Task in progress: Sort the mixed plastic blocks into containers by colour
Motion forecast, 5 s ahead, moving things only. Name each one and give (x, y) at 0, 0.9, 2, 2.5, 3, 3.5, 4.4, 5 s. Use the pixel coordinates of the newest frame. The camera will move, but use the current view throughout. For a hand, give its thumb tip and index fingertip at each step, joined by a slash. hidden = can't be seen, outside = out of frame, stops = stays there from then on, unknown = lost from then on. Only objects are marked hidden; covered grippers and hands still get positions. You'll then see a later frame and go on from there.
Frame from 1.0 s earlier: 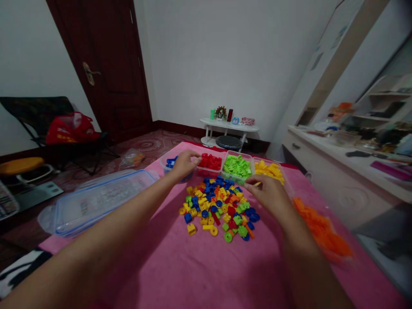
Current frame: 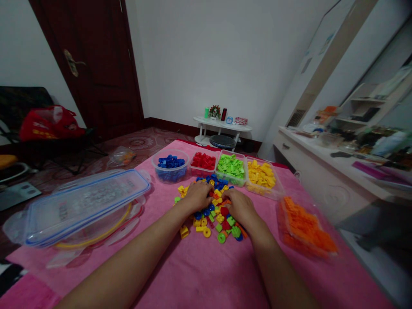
handful of orange blocks: hidden (208, 181) (211, 183) (232, 187) (317, 202) hidden hidden hidden
pile of mixed plastic blocks: (212, 212) (212, 212) (212, 212) (212, 212) (212, 212) (212, 212) (211, 202) (215, 211)
left hand: (211, 199)/(213, 192) (216, 184)/(217, 178) (206, 170)/(215, 172) (226, 180)/(236, 179) (213, 174)/(221, 176) (220, 203)/(227, 201) (234, 230)/(236, 224) (220, 205)/(221, 196)
right hand: (230, 205)/(223, 199) (226, 189)/(226, 189) (233, 174)/(229, 175) (244, 181)/(243, 179) (326, 171)/(318, 174) (248, 192)/(242, 191) (256, 219)/(248, 216) (239, 218)/(234, 207)

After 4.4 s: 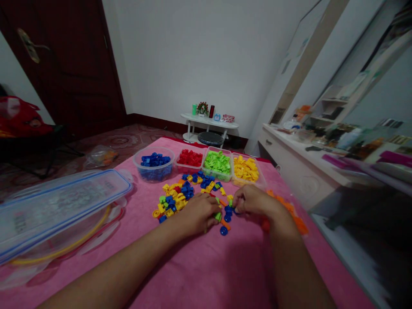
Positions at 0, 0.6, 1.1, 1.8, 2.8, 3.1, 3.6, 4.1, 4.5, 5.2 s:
handful of blue blocks: hidden (222, 203) (234, 196) (201, 191) hidden hidden hidden hidden hidden hidden
handful of red blocks: hidden hidden hidden hidden hidden (192, 194) (188, 183) (194, 190) (190, 151) hidden
pile of mixed plastic blocks: (195, 198) (199, 206) (192, 207) stops
left hand: (219, 223)/(222, 218) (205, 201)/(207, 191) (208, 201)/(207, 196) (204, 180)/(212, 184) (192, 211)/(198, 195) (191, 200)/(196, 195) (194, 177)/(198, 179) (197, 176)/(204, 182) (195, 141)/(196, 141) (191, 188)/(194, 186)
right hand: (240, 211)/(233, 209) (224, 212)/(219, 202) (237, 197)/(233, 193) (208, 185)/(208, 178) (211, 201)/(202, 192) (210, 200)/(204, 194) (210, 199)/(207, 197) (204, 180)/(202, 174) (223, 171)/(220, 172) (216, 195)/(209, 193)

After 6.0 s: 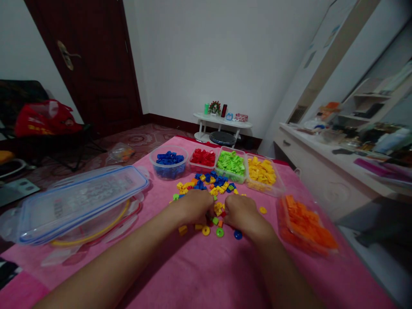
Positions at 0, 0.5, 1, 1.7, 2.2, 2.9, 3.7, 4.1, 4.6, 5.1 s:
handful of red blocks: hidden hidden (224, 188) (209, 182) hidden hidden hidden hidden hidden hidden
pile of mixed plastic blocks: (210, 199) (210, 199) (210, 199) (210, 199) (210, 199) (210, 208) (202, 211) stops
left hand: (205, 222)/(213, 221) (215, 218)/(215, 220) (224, 192)/(225, 189) (214, 170)/(221, 175) (217, 157)/(215, 161) (220, 184)/(216, 194) (193, 189)/(196, 184) (190, 195)/(193, 190) (200, 175)/(198, 174) (212, 163)/(213, 159)
right hand: (228, 215)/(228, 211) (224, 216)/(227, 209) (232, 184)/(237, 190) (237, 175)/(235, 176) (236, 186)/(236, 182) (230, 195)/(225, 187) (224, 207)/(219, 202) (213, 268)/(206, 252) (229, 221)/(225, 221) (231, 192)/(225, 184)

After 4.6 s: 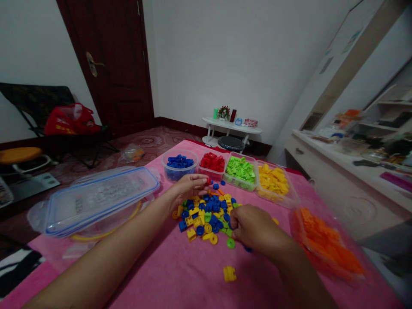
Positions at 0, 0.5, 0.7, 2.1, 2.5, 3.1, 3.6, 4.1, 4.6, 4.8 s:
handful of yellow blocks: hidden hidden hidden (228, 188) (236, 200) (277, 180) hidden hidden hidden hidden
left hand: (210, 181)/(208, 179) (223, 169)/(224, 165) (214, 191)/(220, 188) (224, 173)/(227, 171) (235, 187)/(240, 180) (211, 187)/(211, 191) stops
right hand: (239, 231)/(235, 231) (242, 200)/(235, 192) (232, 207)/(223, 192) (236, 185)/(232, 187) (237, 185)/(232, 188) (289, 157)/(281, 159) (224, 210)/(218, 201) (217, 212)/(211, 204) (211, 209)/(209, 201) (213, 210)/(211, 201)

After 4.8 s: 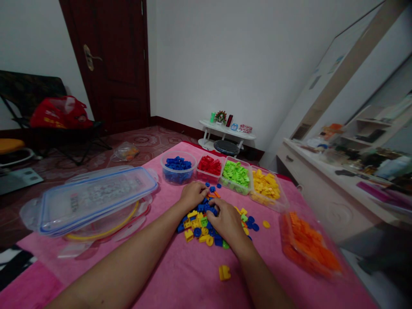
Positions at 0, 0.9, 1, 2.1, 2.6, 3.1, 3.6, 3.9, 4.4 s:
handful of blue blocks: (213, 209) (226, 193) (219, 197) hidden hidden hidden hidden hidden hidden
pile of mixed plastic blocks: (207, 221) (207, 221) (207, 221) (214, 220) (225, 219) (221, 217) (222, 221) stops
left hand: (208, 191)/(208, 193) (221, 176)/(230, 190) (223, 181)/(231, 193) (189, 261)/(201, 205) (224, 213)/(226, 199) (216, 193)/(217, 190) (214, 195)/(217, 191) (214, 196)/(219, 191) (212, 212)/(212, 211)
right hand: (210, 212)/(209, 203) (224, 197)/(225, 190) (224, 197)/(225, 186) (249, 232)/(244, 213) (237, 218)/(231, 200) unknown

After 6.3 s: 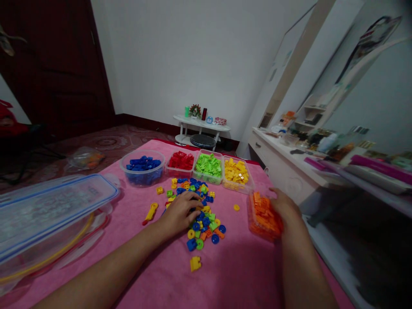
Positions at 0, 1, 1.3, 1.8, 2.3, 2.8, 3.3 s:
clear container of orange blocks: hidden (230, 211) (240, 201) (246, 200) stops
left hand: (199, 211)/(205, 208) (201, 209)/(206, 208) (200, 210)/(205, 209) (201, 208)/(206, 208) (168, 186)/(177, 178) (167, 192)/(176, 191) (170, 189)/(174, 187)

